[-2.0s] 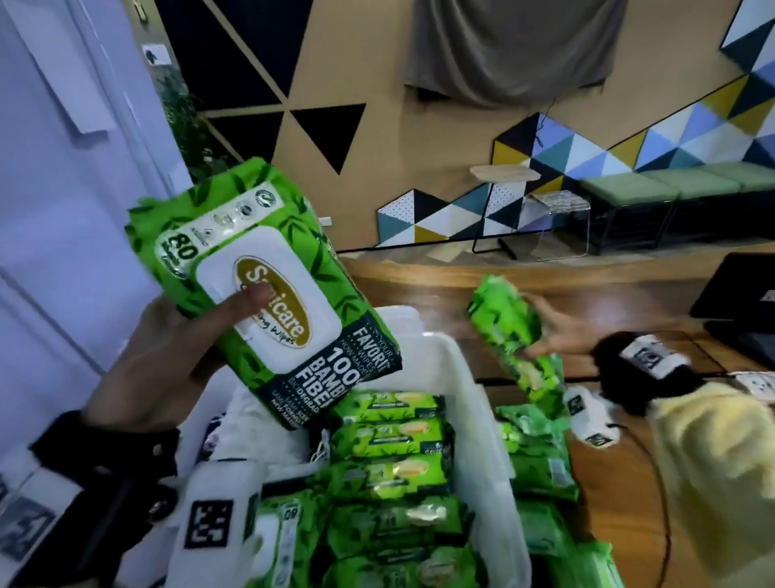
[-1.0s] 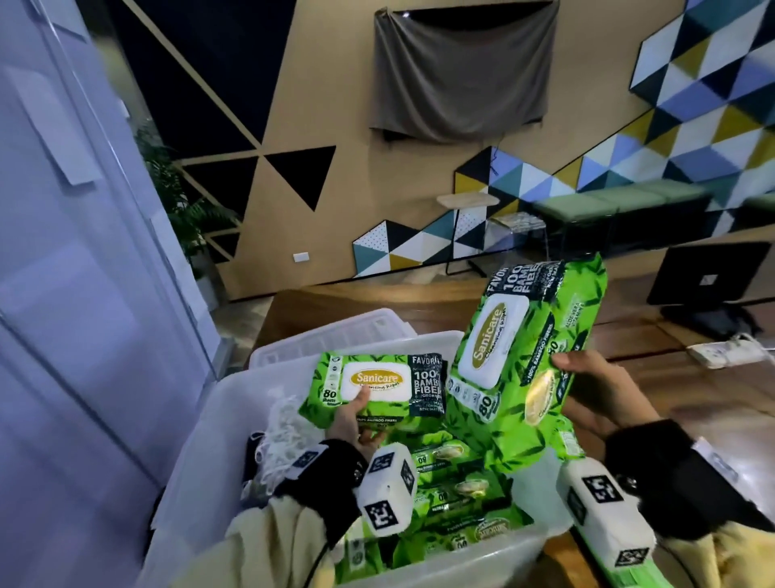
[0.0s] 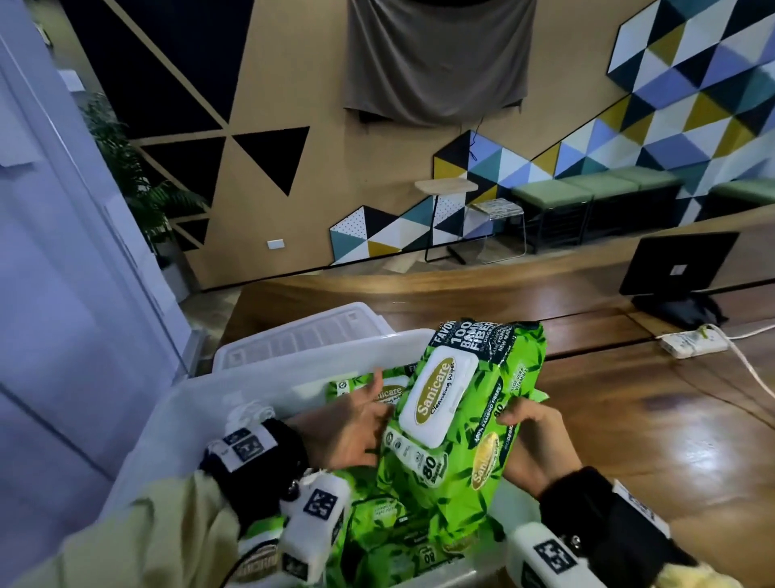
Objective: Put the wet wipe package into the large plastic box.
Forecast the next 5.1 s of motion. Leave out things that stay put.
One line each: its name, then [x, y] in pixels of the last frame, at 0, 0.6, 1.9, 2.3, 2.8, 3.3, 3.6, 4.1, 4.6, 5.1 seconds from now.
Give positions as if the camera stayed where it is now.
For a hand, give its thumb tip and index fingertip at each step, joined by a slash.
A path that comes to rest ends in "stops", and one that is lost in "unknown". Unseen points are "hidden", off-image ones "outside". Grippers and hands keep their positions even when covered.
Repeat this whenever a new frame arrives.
large green wet wipe pack: [458, 418] [385, 454] [414, 456] [402, 449] stops
large green wet wipe pack: [531, 436] [531, 436] [519, 418] [545, 405] [583, 342] [402, 386] [374, 457] [395, 447] [413, 510] [423, 530]
left hand: [392, 367]/[418, 415] [382, 453]/[357, 448] [415, 513]/[442, 433] [405, 528]/[439, 446] [455, 426]/[440, 367] [347, 394]/[369, 382] [357, 449]/[366, 424] [337, 439]/[362, 403] [350, 472]/[411, 457] [351, 487]/[416, 458]
right hand: [501, 430]/[458, 393] [438, 489]/[456, 474] [484, 435]/[466, 390] [545, 417]/[524, 345] [651, 340]/[607, 282] [473, 419]/[458, 333] [405, 528]/[358, 390] [422, 502]/[365, 392] [433, 539]/[370, 440] [440, 576]/[373, 472]

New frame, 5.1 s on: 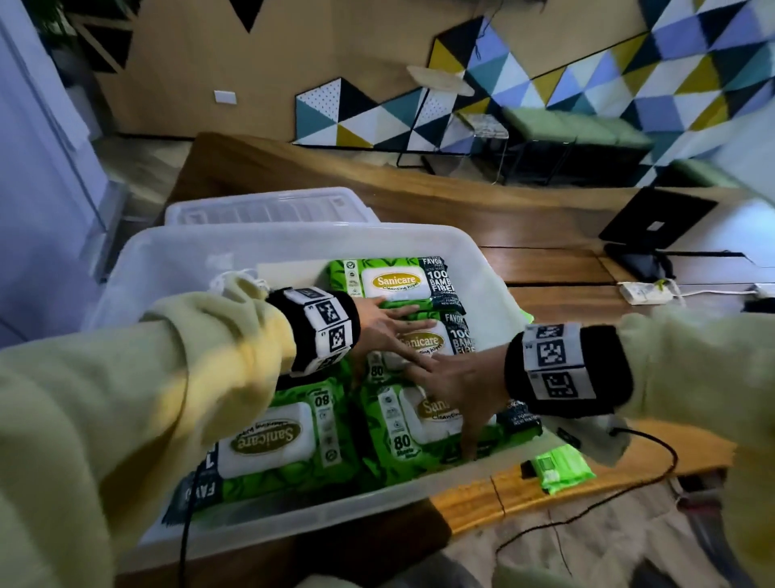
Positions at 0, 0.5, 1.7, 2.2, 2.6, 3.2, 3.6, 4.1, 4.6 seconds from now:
small green wet wipe pack: [562, 468] [562, 468] [562, 468] [546, 429] [569, 436] [524, 448] [501, 454] [525, 460] [570, 453]
small green wet wipe pack: hidden hidden hidden hidden [654, 477] [654, 477] [620, 454] [692, 449] [720, 460]
left hand: [359, 373]/[430, 354] [374, 335]/[431, 322] [481, 405]/[508, 384] [602, 502]/[587, 509] [530, 439]/[530, 440] [533, 441]/[496, 430] [505, 447]/[482, 440] [524, 426]/[508, 420] [545, 414]/[564, 413]
right hand: [464, 459]/[391, 361] [503, 430]/[448, 382] [535, 472]/[487, 448] [533, 452]/[555, 413] [571, 436]/[559, 408] [576, 440]/[581, 425] [556, 451]/[565, 438] [561, 480]/[569, 442] [603, 425]/[588, 402]

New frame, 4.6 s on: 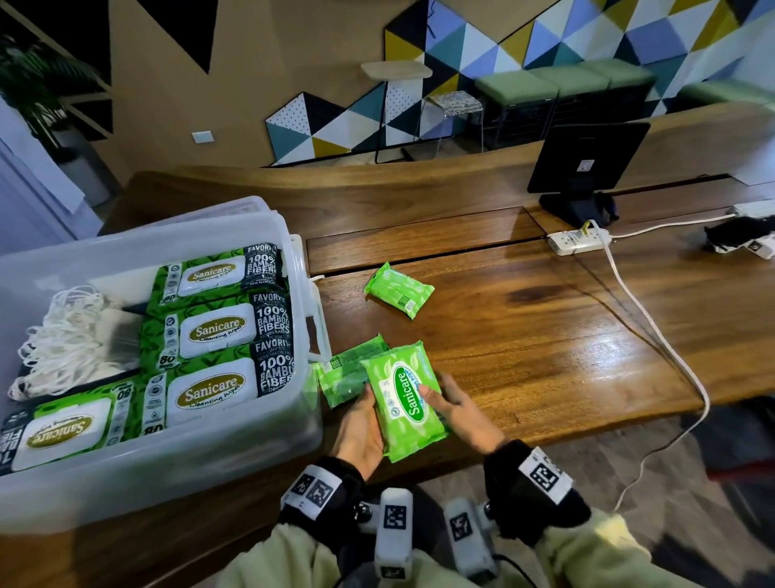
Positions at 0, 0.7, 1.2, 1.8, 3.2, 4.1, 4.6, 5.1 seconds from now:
small green wet wipe pack: [406, 400] [368, 428] [381, 421] [368, 417] hidden hidden hidden hidden
small green wet wipe pack: [348, 370] [350, 364] [407, 352] [410, 403] [375, 367] hidden hidden hidden
small green wet wipe pack: [398, 290] [398, 290] [398, 290] [398, 290] [420, 307] [432, 358] [185, 293] outside
left hand: [370, 381]/[397, 378] [368, 433]/[369, 424] [382, 426]/[380, 415] [370, 394]/[382, 394] [379, 350]/[349, 367] [428, 324]/[427, 330] [122, 244]/[202, 266] outside
right hand: [416, 384]/[430, 364] [372, 365]/[355, 350] [427, 343]/[417, 331] [389, 380]/[379, 363] [420, 294]/[411, 310] [427, 345]/[435, 321] [170, 271]/[175, 254] outside

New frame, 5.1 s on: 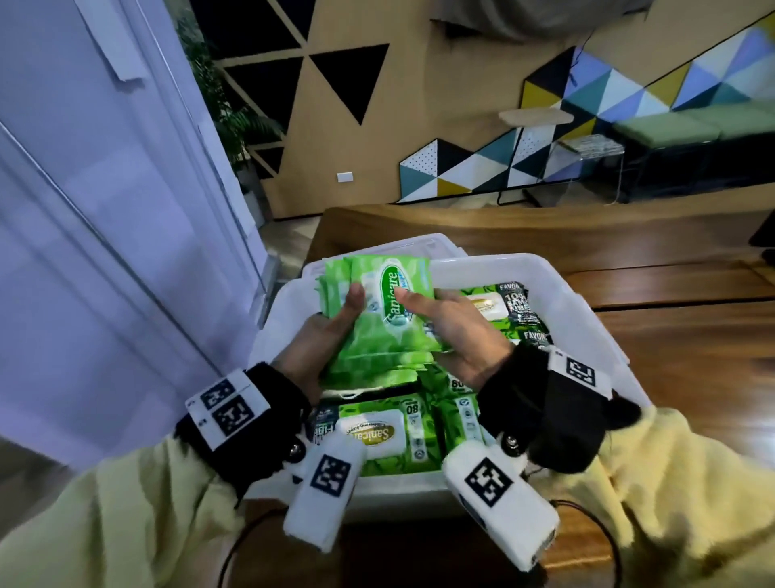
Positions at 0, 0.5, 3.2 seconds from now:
small green wet wipe pack: [385, 309] [389, 280] hidden
left hand: [368, 271]/[379, 316] [349, 300]/[359, 304] [305, 270]/[311, 248]
right hand: [392, 284]/[389, 290] [384, 267]/[388, 269] [344, 404]/[339, 420]

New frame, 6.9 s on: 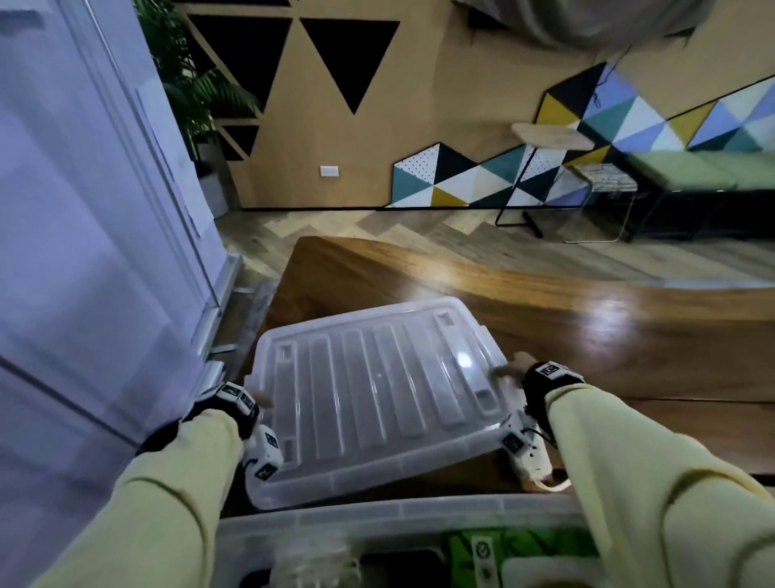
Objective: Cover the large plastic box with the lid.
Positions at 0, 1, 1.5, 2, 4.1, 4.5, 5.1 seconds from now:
translucent plastic lid: [378, 394] [420, 306] outside outside hidden hidden hidden
left hand: [265, 409]/[266, 392] [136, 369]/[145, 342] outside outside unknown
right hand: [488, 370]/[511, 369] [658, 319]/[659, 281] outside outside unknown

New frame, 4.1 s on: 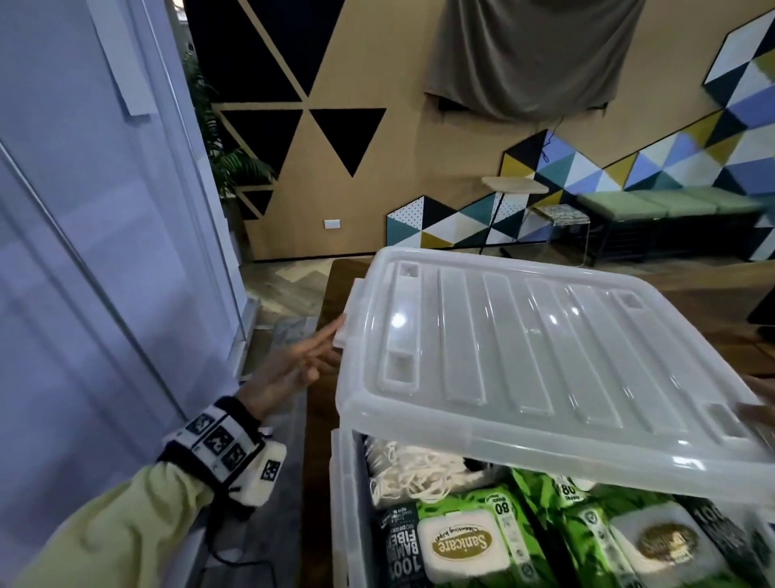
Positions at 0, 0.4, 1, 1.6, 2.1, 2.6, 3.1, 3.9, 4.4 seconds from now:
translucent plastic lid: hidden hidden hidden [570, 479] [565, 485] [591, 507] [588, 503] [548, 429] [561, 445]
large translucent plastic box: [533, 527] [533, 527] [533, 527] [533, 527] [533, 527] [533, 527] [536, 574] [532, 537] [578, 584]

